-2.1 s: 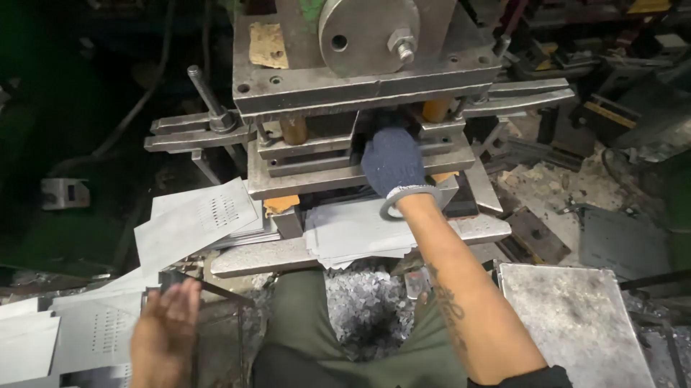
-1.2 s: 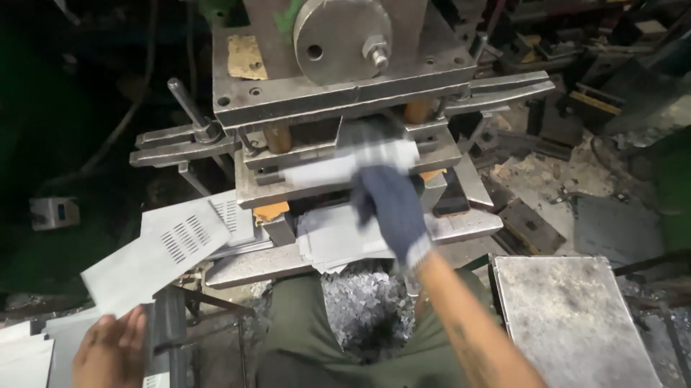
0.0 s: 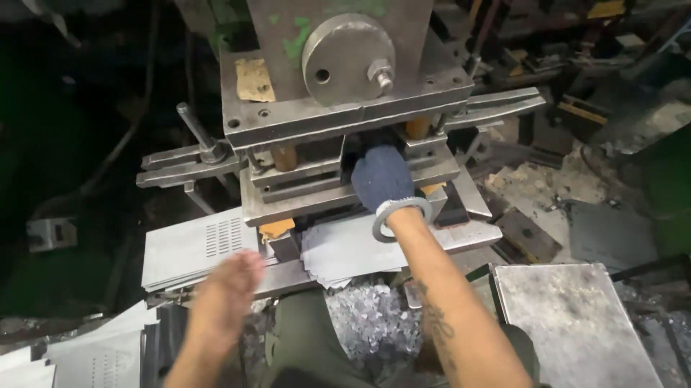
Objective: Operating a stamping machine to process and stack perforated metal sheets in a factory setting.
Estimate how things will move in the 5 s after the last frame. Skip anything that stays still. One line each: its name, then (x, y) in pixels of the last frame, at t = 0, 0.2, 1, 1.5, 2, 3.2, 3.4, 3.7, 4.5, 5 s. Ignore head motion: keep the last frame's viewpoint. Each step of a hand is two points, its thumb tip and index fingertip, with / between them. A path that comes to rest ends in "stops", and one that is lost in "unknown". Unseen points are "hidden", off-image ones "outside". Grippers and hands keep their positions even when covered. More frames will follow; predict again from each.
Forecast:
perforated metal sheet: (348, 172) (345, 171) (344, 169) (361, 245) (365, 259) (354, 253) (354, 253) (354, 253) (354, 253) hidden
perforated metal sheet: (201, 247) (201, 247) (192, 254) (220, 237) (313, 237) (345, 173) (339, 173) (341, 173) (343, 177) (363, 279)
perforated metal sheet: hidden hidden hidden hidden (197, 247) (197, 247) (197, 247) (197, 247) (179, 257) (318, 240)
left hand: (231, 257)/(247, 250) (143, 261)/(146, 257) (119, 299)/(138, 301) (170, 308)/(183, 297) (249, 289)/(261, 279) (309, 219)/(322, 215) (268, 256)/(278, 250) (134, 271)/(122, 268) (98, 298)/(110, 299) (232, 272)/(244, 268)
right hand: (363, 163)/(369, 171) (356, 163)/(364, 166) (370, 167)/(372, 165) (387, 265)/(375, 271) (378, 271)/(369, 276) (359, 167)/(363, 171) (352, 163)/(360, 169) (358, 165)/(363, 170) (370, 167)/(362, 183) (384, 263)/(381, 268)

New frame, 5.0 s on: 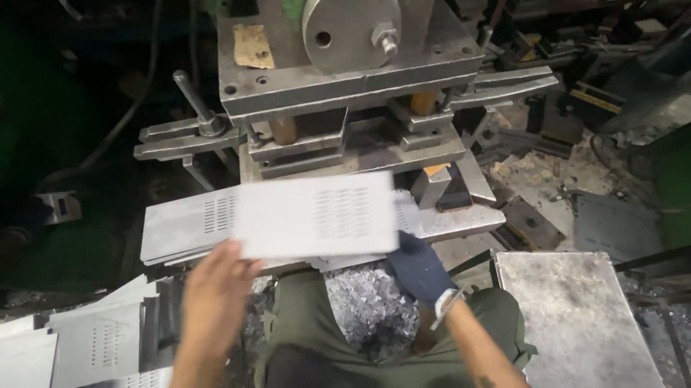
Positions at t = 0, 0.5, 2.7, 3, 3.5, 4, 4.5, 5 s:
perforated metal sheet: (362, 257) (355, 232) hidden hidden hidden hidden hidden hidden
perforated metal sheet: (316, 214) (342, 153) (363, 226) (347, 233) (347, 233) (347, 233) (347, 233) hidden
perforated metal sheet: (194, 224) (194, 224) (257, 237) (351, 171) (333, 153) (340, 153) (337, 156) (363, 228)
perforated metal sheet: hidden hidden (179, 226) (179, 226) (179, 226) (179, 226) (170, 217) (248, 232)
left hand: (230, 246)/(242, 243) (276, 198)/(287, 193) (191, 310)/(200, 300) (279, 203)/(288, 200) (235, 237)/(242, 227) (142, 248)/(142, 254) (110, 254)/(120, 255) (170, 270)/(185, 274)
right hand: (384, 241)/(380, 246) (355, 145)/(358, 147) (384, 242)/(372, 251) (364, 223)/(358, 220) (353, 136)/(360, 146) (358, 142)/(364, 144) (368, 143)/(367, 144) (390, 254)/(372, 258)

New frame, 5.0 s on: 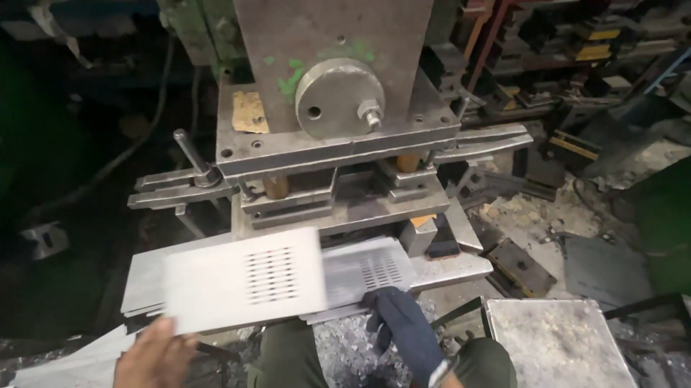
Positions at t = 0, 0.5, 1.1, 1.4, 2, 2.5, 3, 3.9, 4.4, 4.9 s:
perforated metal sheet: (356, 274) (344, 282) (344, 282) (344, 282) (344, 282) hidden hidden hidden hidden hidden
perforated metal sheet: (245, 280) (345, 201) (334, 205) (335, 203) (341, 210) (349, 275) (338, 281) stops
perforated metal sheet: (151, 278) (151, 278) (151, 278) (151, 278) (171, 279) (156, 289) (119, 288) (346, 212) (333, 202) (334, 204)
left hand: (163, 315)/(177, 318) (287, 233)/(302, 229) (141, 286)/(124, 295) (132, 286)/(121, 305) (108, 301)/(114, 315) (75, 323)/(83, 335) (49, 337)/(55, 339) (274, 235)/(295, 230) (146, 327)/(154, 323) (132, 318)/(142, 319)
right hand: (383, 300)/(366, 303) (353, 207)/(355, 208) (348, 193)/(353, 199) (351, 191)/(355, 194) (367, 210)/(350, 218) (378, 293)/(370, 301) (373, 320)/(363, 326) (352, 227)/(348, 227) (354, 190)/(359, 199) (350, 189)/(357, 195)

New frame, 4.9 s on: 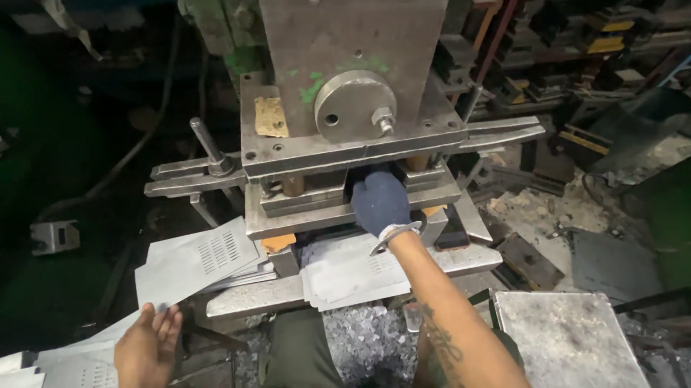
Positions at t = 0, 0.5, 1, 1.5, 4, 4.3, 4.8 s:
perforated metal sheet: (345, 198) (355, 210) (358, 266) (400, 262) hidden hidden hidden
perforated metal sheet: (197, 265) (200, 276) hidden hidden (367, 254) (352, 274) (352, 274)
perforated metal sheet: hidden hidden (181, 268) (181, 268) hidden (353, 217) (340, 195)
left hand: (145, 310)/(154, 311) (159, 326)/(167, 331) unknown
right hand: (359, 184)/(365, 190) (387, 226)/(365, 232) (383, 277)/(373, 286) (365, 299)/(360, 289) (394, 282)/(382, 288) (388, 267)/(382, 277) (356, 184)/(361, 190)

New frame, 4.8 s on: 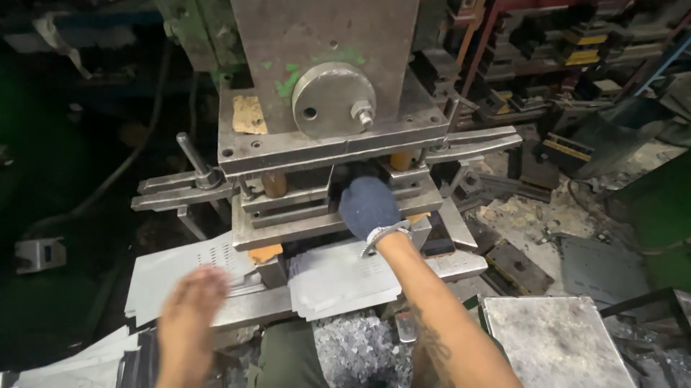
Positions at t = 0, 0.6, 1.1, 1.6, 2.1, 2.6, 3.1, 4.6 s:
perforated metal sheet: (333, 205) (333, 209) (331, 202) (358, 265) (345, 280) (345, 280) (345, 280) hidden
perforated metal sheet: (178, 272) (191, 277) (187, 282) (231, 283) (332, 205) (328, 204) (326, 205) (321, 288)
perforated metal sheet: hidden hidden hidden (163, 278) (163, 278) (163, 278) (174, 271) (329, 208)
left hand: (199, 278)/(206, 273) (147, 318)/(131, 326) (130, 338)/(134, 338) (163, 328)/(172, 327) (281, 243)/(297, 239) (140, 291)/(124, 292) (126, 294)/(131, 305) (250, 269)/(265, 262)
right hand: (349, 194)/(354, 199) (350, 195)/(355, 198) (362, 194)/(360, 194) (383, 295)/(372, 301) (357, 214)/(358, 215) (352, 194)/(357, 198) (356, 194)/(361, 197) (346, 196)/(353, 201)

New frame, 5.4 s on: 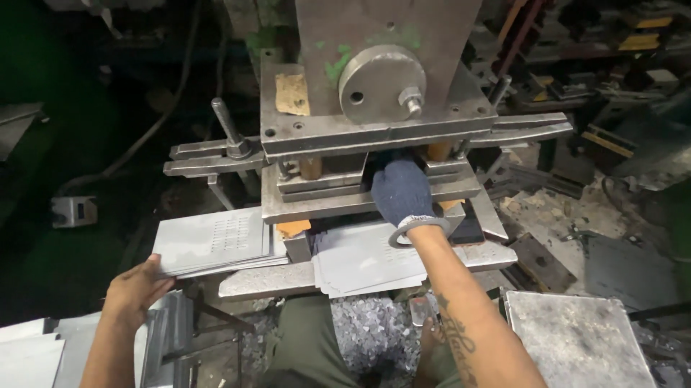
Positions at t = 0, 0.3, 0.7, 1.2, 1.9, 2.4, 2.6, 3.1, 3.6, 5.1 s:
perforated metal sheet: (362, 185) (360, 189) (369, 219) (370, 260) (361, 264) (361, 264) (361, 264) (361, 264) (361, 264) hidden
perforated metal sheet: (209, 240) (188, 248) (187, 257) (266, 250) (364, 202) (357, 175) (358, 180) (357, 183) (355, 180) (359, 264)
perforated metal sheet: hidden hidden hidden (197, 253) (197, 253) (197, 253) (197, 253) (215, 250) (208, 263) (353, 183)
left hand: (156, 258)/(160, 269) (123, 274)/(126, 280) (127, 297)/(129, 306) (185, 285)/(206, 291) (296, 221)/(308, 222) (257, 257)/(274, 252) (168, 288)/(174, 283) (162, 290)/(167, 294) (156, 316)/(160, 315) (187, 253)/(191, 249)
right hand: (381, 174)/(386, 182) (385, 176)/(387, 179) (403, 244)/(384, 253) (394, 285)/(385, 290) (367, 251)/(364, 249) (373, 177)/(380, 184) (378, 175)/(384, 182) (378, 179)/(382, 182) (386, 179)/(386, 178) (376, 173)/(381, 183)

